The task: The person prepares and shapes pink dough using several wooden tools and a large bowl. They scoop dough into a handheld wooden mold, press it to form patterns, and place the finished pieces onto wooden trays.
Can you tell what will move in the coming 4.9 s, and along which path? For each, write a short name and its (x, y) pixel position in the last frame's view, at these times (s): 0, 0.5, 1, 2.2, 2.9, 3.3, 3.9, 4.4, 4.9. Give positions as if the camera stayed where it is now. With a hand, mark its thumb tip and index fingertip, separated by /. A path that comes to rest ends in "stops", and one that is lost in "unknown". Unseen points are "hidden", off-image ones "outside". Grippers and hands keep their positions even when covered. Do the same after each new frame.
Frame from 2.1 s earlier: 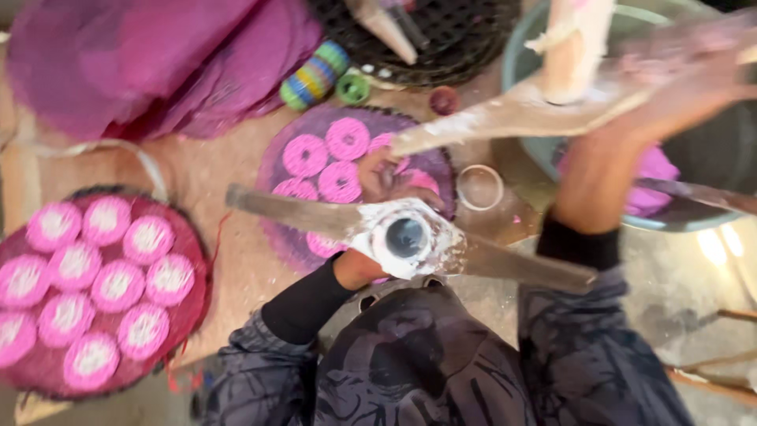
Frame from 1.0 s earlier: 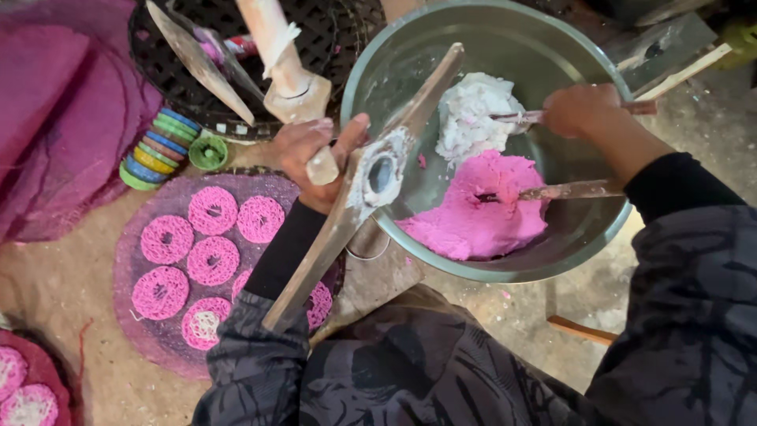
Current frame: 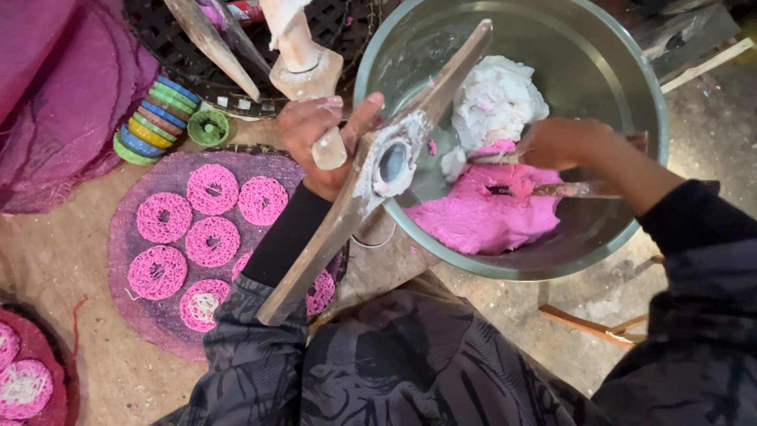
wooden dough press barrel with handles: (390, 162) (363, 136) (354, 145) (345, 137) (383, 134) (358, 132) (340, 155) (330, 142) (379, 199)
wooden plunger with handle: (304, 64) (255, 85) (258, 79) (237, 93) (280, 77) (255, 72) (257, 99) (238, 84) (240, 136)
wooden spatula for white dough: (520, 155) (549, 155) (577, 132) hidden (595, 161) (550, 109) (450, 191) (446, 220) (457, 206)
small lump of white dough: (454, 163) (434, 146) hidden (471, 90) (412, 132) (381, 135) (363, 163) (384, 158) (403, 190)
left hand: (384, 115)/(373, 101) (349, 97)/(330, 103) (334, 93)/(318, 101) (322, 92)/(297, 99) (370, 86)/(332, 105) (348, 86)/(298, 98) (347, 112)/(303, 115) (340, 108)/(297, 112) (367, 162)/(363, 142)
right hand: (527, 163)/(523, 162) (566, 166)/(544, 160) (505, 123)/(504, 106) (489, 81)/(475, 66) (461, 149)/(450, 78) (553, 114)/(554, 109) (472, 203)/(465, 184) (470, 232)/(456, 238) (463, 189)/(467, 193)

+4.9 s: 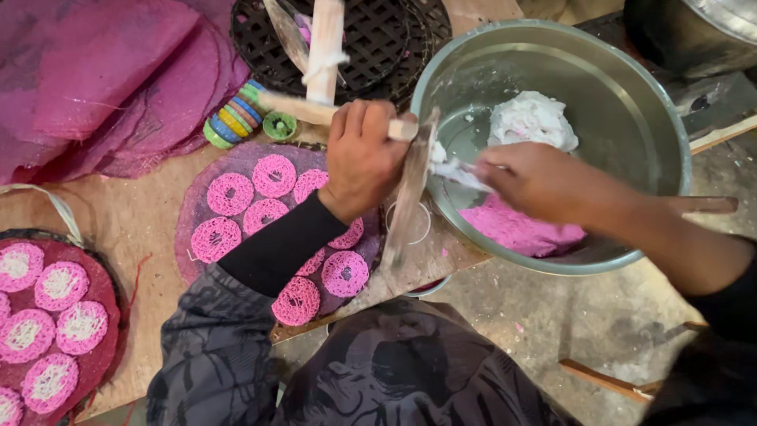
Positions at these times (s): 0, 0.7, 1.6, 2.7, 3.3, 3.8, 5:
wooden dough press barrel with handles: (414, 172) (392, 149) (200, 172) (300, 294) (291, 275) (287, 287) (314, 227)
wooden plunger with handle: (321, 101) (311, 90) (375, 221) (294, 270) (305, 240) (300, 258) (347, 202)
wooden spatula for white dough: (479, 178) (460, 185) (588, 151) hidden hidden hidden hidden
small lump of white dough: (438, 154) (406, 139) hidden hidden hidden hidden hidden
left hand: (410, 140)/(411, 121) (391, 103)/(347, 110) (317, 113)/(286, 104) (314, 308)/(293, 283) (93, 293)/(154, 224) (153, 282)/(181, 281) (322, 319)/(318, 299)
right hand: (484, 176)/(487, 184) (479, 213)/(478, 199) (428, 162)/(400, 187) (302, 328)/(284, 240) (381, 234)/(393, 242) (352, 249)/(372, 250) (361, 246)/(345, 217)

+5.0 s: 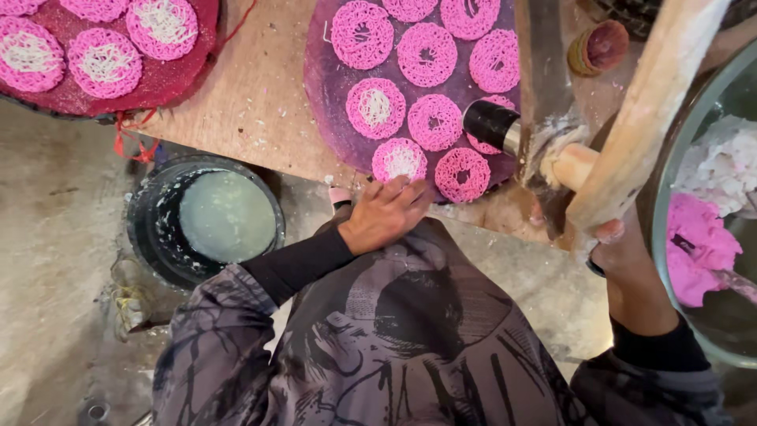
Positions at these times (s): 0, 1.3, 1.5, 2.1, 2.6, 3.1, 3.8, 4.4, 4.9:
wooden dough press barrel with handles: (538, 144) (402, 155) (396, 155) (367, 128) (395, 104) (375, 83) (425, 140) (498, 86) (589, 64)
wooden plunger with handle: (621, 160) (446, 133) (437, 136) (430, 123) (444, 90) (436, 83) (469, 131) (572, 95) (665, 76)
round tray with purple mesh and pink dough rings: (423, 83) (423, 83) (423, 83) (423, 83) (423, 83) (423, 83) (423, 83) (399, 72) (405, 73)
left hand: (415, 212)/(428, 193) (220, 23)/(293, 60) (240, 36)/(289, 76) (200, 23)/(279, 59) outside/(296, 18) outside/(298, 15) (316, 25)/(344, 61) (487, 118)/(478, 91) (483, 176)/(485, 159)
right hand: (623, 241)/(561, 155) (508, 150)/(488, 154) (494, 154)/(481, 161) (487, 150)/(486, 157) (486, 117)/(493, 126) (484, 113)/(498, 116) (511, 152)/(515, 175) (617, 150)/(592, 136) (701, 138)/(612, 124)

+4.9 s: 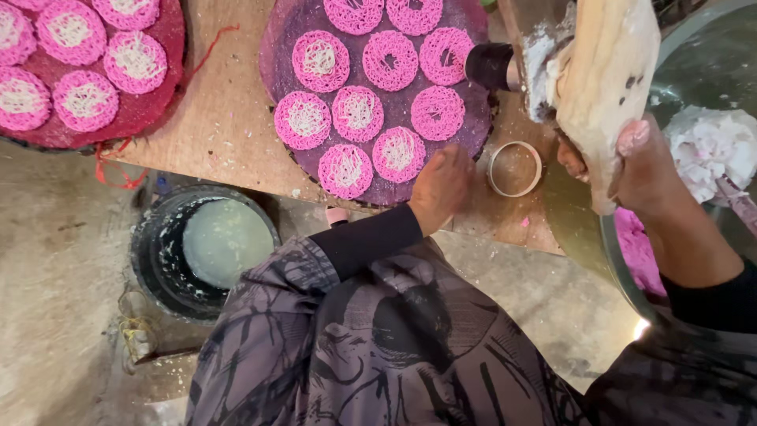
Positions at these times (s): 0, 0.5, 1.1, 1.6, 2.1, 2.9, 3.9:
wooden dough press barrel with handles: (535, 71) (533, 66) (411, 91) (306, 135) (299, 150) (347, 103) (342, 155)
wooden plunger with handle: (603, 77) (604, 68) (467, 63) (345, 106) (332, 125) (385, 83) (382, 139)
round tray with purple mesh and pink dough rings: (376, 90) (359, 94) (290, 112) stops
left hand: (459, 182)/(460, 166) (367, 231)/(383, 213) (242, 160)/(197, 98) (107, 71)/(171, 80) (124, 73)/(167, 98) (194, 19)/(235, 49) (204, 64)/(242, 101)
right hand: (638, 131)/(566, 124) (642, 125)/(564, 121) (498, 114)/(473, 119) (410, 101)/(414, 127) (395, 117)/(411, 151) (436, 87)/(455, 105) (436, 142)/(450, 174)

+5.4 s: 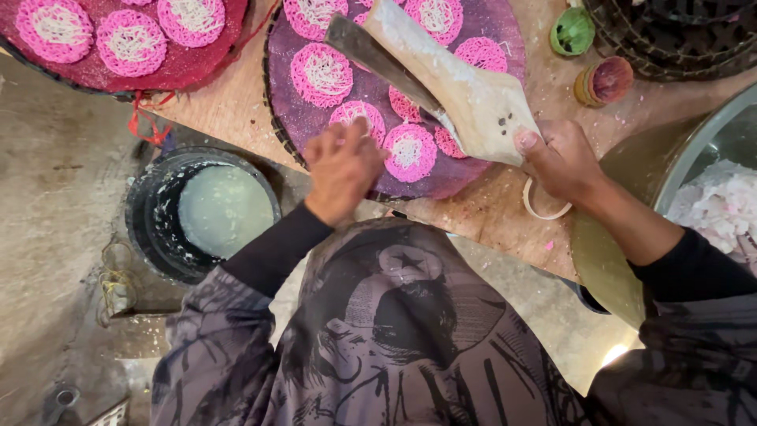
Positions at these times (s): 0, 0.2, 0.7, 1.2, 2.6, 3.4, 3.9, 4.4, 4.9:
wooden dough press barrel with handles: (428, 106) (430, 104) (440, 94) (474, 77) (473, 182) (470, 198) (604, 31) (700, 133) outside
wooden plunger with handle: (485, 106) (484, 107) (499, 98) (528, 80) (657, 120) (752, 268) outside (702, 277) outside
round tray with purple mesh and pink dough rings: (393, 83) (393, 83) (392, 81) (396, 93) (412, 94) stops
left hand: (388, 160)/(376, 151) (390, 202)/(387, 196) (442, 192)/(452, 172) (387, 225)/(406, 200) (472, 153)/(467, 138) (488, 238)/(499, 196) (665, 68)/(667, 21) (705, 173)/(720, 134) outside
right hand: (521, 133)/(522, 158) (524, 129)/(516, 156) (537, 124)/(523, 152) (568, 120)/(531, 143) (605, 79)/(665, 29) outside outside (678, 277)/(659, 245) outside

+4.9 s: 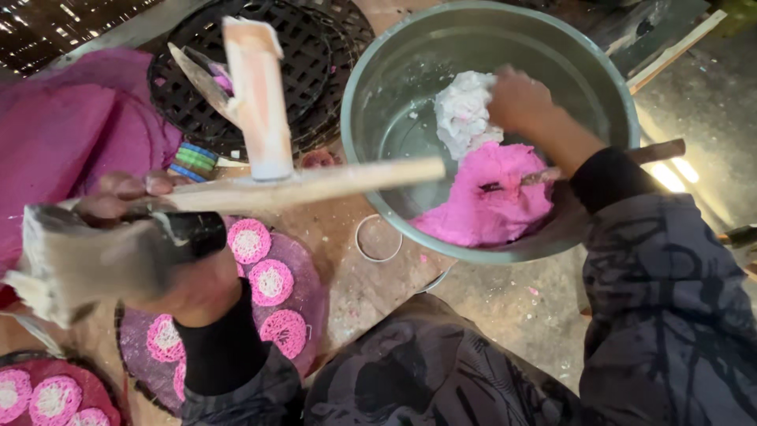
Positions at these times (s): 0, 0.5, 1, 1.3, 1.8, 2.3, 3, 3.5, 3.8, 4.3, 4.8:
wooden dough press barrel with handles: (101, 258) (228, 280) (251, 268) (266, 239) (260, 233) (243, 251) (254, 256) (252, 247) (280, 203) (278, 203) (210, 231)
wooden plunger with handle: (270, 172) (219, 143) (237, 151) (249, 155) (242, 165) (218, 178) (224, 180) (207, 181) (173, 171) (152, 185) (82, 210)
wooden spatula for white dough: (479, 130) (521, 100) (551, 155) (518, 146) (501, 126) (463, 139) (478, 152) (471, 148) (447, 159) (375, 204) (313, 226)
small lump of white dough: hidden hidden hidden (447, 153) (411, 144) (411, 144) (414, 171) (398, 157) (350, 136) (269, 199) (215, 219)
left hand: (146, 259)/(105, 218) (203, 252)/(168, 233) (224, 234)/(198, 211) (260, 211)/(240, 188) (262, 205)/(246, 184) (243, 223)/(226, 203) (252, 228)/(240, 211) (237, 229)/(222, 214) (261, 185)/(244, 172) (255, 191)/(241, 187) (199, 208)/(175, 205)
right hand: (494, 108)/(496, 98) (506, 109)/(510, 110) (497, 147)/(501, 150) (511, 150)/(523, 155) (503, 126)/(510, 126) (471, 143)/(477, 145) (483, 152)/(493, 158) (478, 144)/(478, 152) (477, 162)/(469, 167) (364, 200)/(359, 183) (378, 202)/(384, 191)

